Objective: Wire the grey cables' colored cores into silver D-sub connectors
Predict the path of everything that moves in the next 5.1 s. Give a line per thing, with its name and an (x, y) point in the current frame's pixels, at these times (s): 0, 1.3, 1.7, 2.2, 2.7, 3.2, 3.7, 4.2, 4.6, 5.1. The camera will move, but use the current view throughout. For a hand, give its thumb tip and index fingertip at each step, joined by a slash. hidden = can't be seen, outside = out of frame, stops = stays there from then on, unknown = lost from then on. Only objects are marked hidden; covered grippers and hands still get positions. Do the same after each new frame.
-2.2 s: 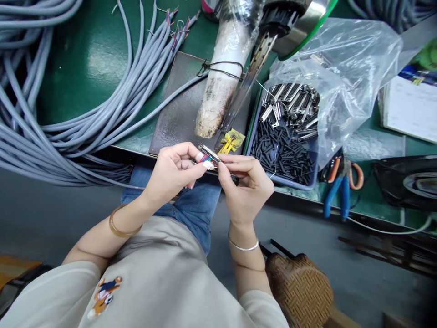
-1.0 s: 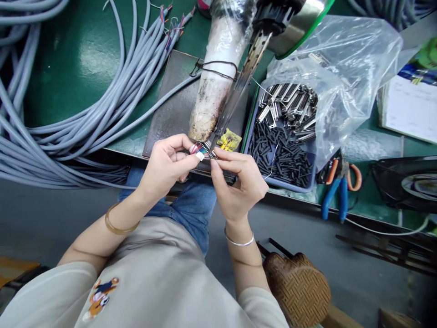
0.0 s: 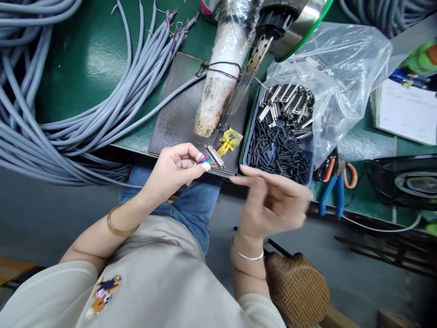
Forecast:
grey cable with colored cores: (186, 164) (186, 154) (186, 152) (187, 154) (189, 173) (180, 176) (181, 172) (186, 163) (187, 156) (186, 162)
silver D-sub connector: (214, 156) (211, 147) (213, 145) (211, 150) (226, 171) (217, 176) (211, 165) (213, 150) (215, 146) (214, 150)
left hand: (213, 168)/(200, 165) (211, 154)/(198, 155) (211, 151)/(200, 155) (210, 156)/(199, 158) (211, 179)/(210, 169) (205, 180)/(196, 177) (209, 175)/(195, 172) (206, 158)/(200, 159) (207, 153)/(200, 156) (204, 159)/(202, 162)
right hand: (251, 177)/(264, 170) (215, 160)/(214, 168) (217, 157)/(216, 160) (214, 164)/(215, 171) (223, 173)/(227, 182) (261, 198)/(262, 193) (216, 179)/(214, 183) (219, 167)/(219, 173) (218, 162)/(219, 166) (218, 165)/(219, 171)

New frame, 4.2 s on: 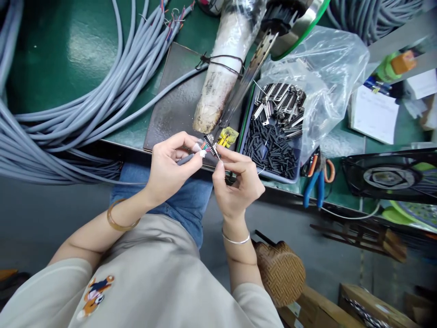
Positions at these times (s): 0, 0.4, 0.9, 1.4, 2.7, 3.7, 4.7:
grey cable with colored cores: (184, 159) (186, 153) (185, 159) (184, 154) (178, 176) (188, 183) (174, 178)
silver D-sub connector: (212, 147) (214, 143) (213, 147) (214, 143) (218, 165) hidden (209, 181)
left hand: (205, 155)/(199, 156) (207, 149)/(199, 153) (203, 156)/(201, 158) (201, 152)/(200, 158) (202, 178)/(201, 170) (202, 184)/(205, 190) (204, 181)/(194, 178)
right hand: (217, 164)/(218, 170) (217, 159)/(218, 163) (217, 162)/(218, 167) (216, 155)/(216, 160) (218, 180)/(220, 185) (208, 184)/(205, 171) (282, 153)/(280, 155)

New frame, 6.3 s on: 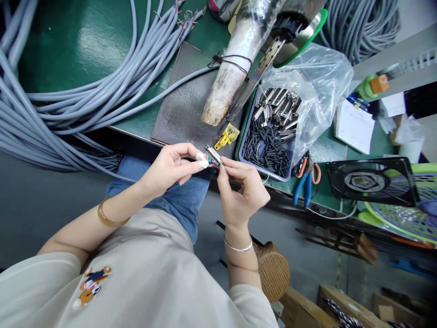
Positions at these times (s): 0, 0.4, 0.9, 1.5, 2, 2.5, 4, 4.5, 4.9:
grey cable with colored cores: (187, 163) (185, 157) (187, 150) (187, 148) (187, 148) (185, 150) (183, 160) (187, 148) (186, 151)
silver D-sub connector: (214, 156) (213, 143) (220, 133) (226, 128) (224, 130) (221, 131) (213, 146) (223, 132) (221, 133)
left hand: (212, 167)/(202, 165) (206, 152)/(202, 155) (210, 141)/(206, 145) (211, 138)/(209, 144) (210, 139)/(208, 144) (208, 141)/(207, 145) (202, 155)/(200, 157) (208, 141)/(208, 144) (209, 142)/(208, 147)
right hand: (220, 168)/(221, 171) (218, 161)/(218, 164) (222, 152)/(222, 155) (222, 147)/(222, 146) (220, 144)/(221, 147) (217, 149)/(218, 154) (250, 177)/(260, 164) (222, 147)/(220, 148) (220, 149)/(219, 152)

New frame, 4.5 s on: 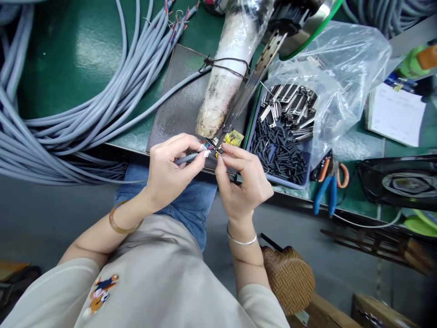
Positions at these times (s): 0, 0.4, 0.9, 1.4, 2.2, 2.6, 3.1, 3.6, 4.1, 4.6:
grey cable with colored cores: (185, 159) (185, 162) (189, 175) (158, 198) (158, 198) hidden hidden hidden hidden hidden
silver D-sub connector: (215, 148) (213, 148) (213, 166) (175, 212) (175, 212) hidden hidden hidden hidden hidden
grey cable with colored cores: (188, 80) (188, 80) (188, 80) (188, 80) (165, 208) (205, 251) (168, 185) (185, 189) (179, 186) (180, 185)
left hand: (204, 154)/(204, 158) (204, 155)/(204, 160) (207, 174)/(205, 176) (173, 141)/(173, 142) (96, 238)/(104, 236) (205, 264)/(213, 244) (182, 182)/(191, 172) (209, 199)/(204, 185) (200, 186)/(199, 190) (201, 188)/(200, 184)
right hand: (220, 159)/(217, 161) (218, 162)/(216, 166) (224, 170)/(221, 170) (251, 237)/(261, 216) (338, 228)/(350, 211) outside/(389, 201) (280, 209)/(262, 195) (218, 183)/(216, 188) (217, 177)/(212, 182) (218, 178)/(213, 174)

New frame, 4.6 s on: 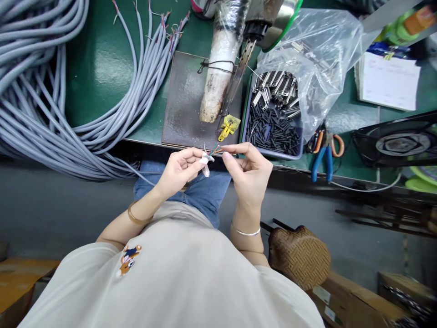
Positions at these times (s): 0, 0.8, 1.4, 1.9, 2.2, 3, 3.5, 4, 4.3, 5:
grey cable with colored cores: (194, 163) (193, 162) (194, 164) (194, 165) (194, 164) (202, 173) (199, 170) (198, 167) stops
left hand: (211, 161)/(209, 161) (210, 158)/(210, 164) (211, 162)/(209, 163) (213, 164)/(210, 163) (210, 164)/(210, 163) (209, 156)/(207, 167) (209, 162)/(209, 165) (215, 168)/(214, 167) (214, 165)/(213, 158) (218, 163)/(215, 167)
right hand: (223, 153)/(219, 151) (227, 151)/(223, 156) (218, 155)/(215, 158) (219, 157)/(217, 160) (216, 159)/(214, 161) (217, 156)/(215, 161) (215, 156)/(217, 161) (218, 159)/(217, 160) (221, 157)/(219, 161) (218, 159)/(217, 165)

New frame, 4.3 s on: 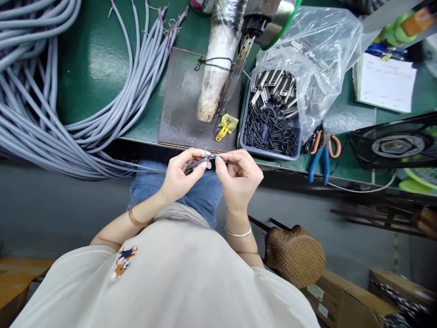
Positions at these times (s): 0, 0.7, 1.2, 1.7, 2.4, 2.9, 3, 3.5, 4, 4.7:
grey cable with colored cores: (195, 164) (194, 167) (192, 167) (193, 240) (163, 161) (173, 160) (177, 160) (166, 183) (164, 182) (192, 145)
silver D-sub connector: hidden hidden hidden hidden hidden (292, 115) (311, 110) (296, 123) (258, 130) (215, 138)
left hand: (211, 165)/(210, 158) (214, 163)/(212, 167) (213, 165)/(204, 168) (212, 248)/(216, 266) (177, 152)/(172, 154) (187, 153)/(183, 159) (192, 153)/(187, 159) (176, 200)/(176, 196) (173, 184)/(170, 186) (211, 141)/(205, 147)
right hand: (218, 157)/(216, 162) (215, 159)/(213, 165) (211, 160)/(208, 164) (302, 167)/(323, 147) (259, 105)/(260, 106) (299, 109)/(310, 106) (321, 110)/(335, 111) (307, 125)/(318, 130) unknown

